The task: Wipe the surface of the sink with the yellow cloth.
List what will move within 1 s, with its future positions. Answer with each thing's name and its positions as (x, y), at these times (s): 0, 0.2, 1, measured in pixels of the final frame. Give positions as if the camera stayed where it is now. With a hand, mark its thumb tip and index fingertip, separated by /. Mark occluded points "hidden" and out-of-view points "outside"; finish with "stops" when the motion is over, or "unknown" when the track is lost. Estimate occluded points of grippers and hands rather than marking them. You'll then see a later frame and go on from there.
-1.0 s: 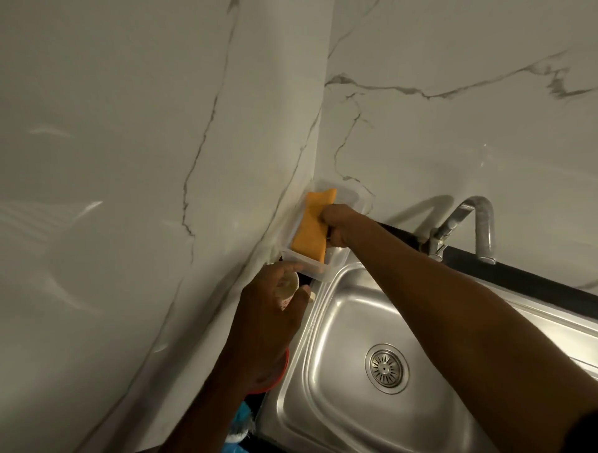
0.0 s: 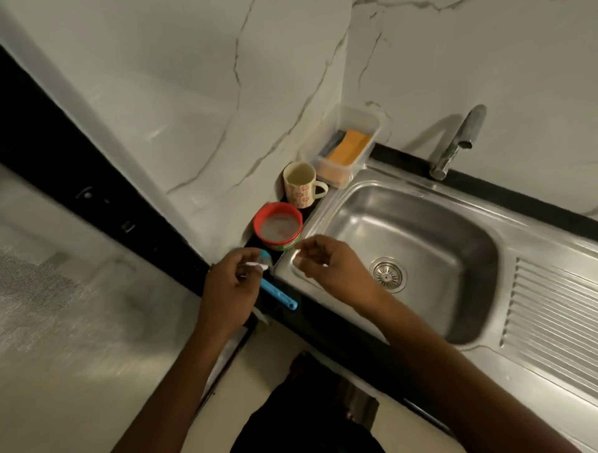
blue dish brush: (272, 289) (262, 276) (281, 231)
left hand: (257, 267)/(261, 253) (242, 290)/(245, 274) (239, 251)/(242, 235)
right hand: (297, 261)/(297, 253) (275, 297)/(281, 287) (272, 242)/(272, 250)

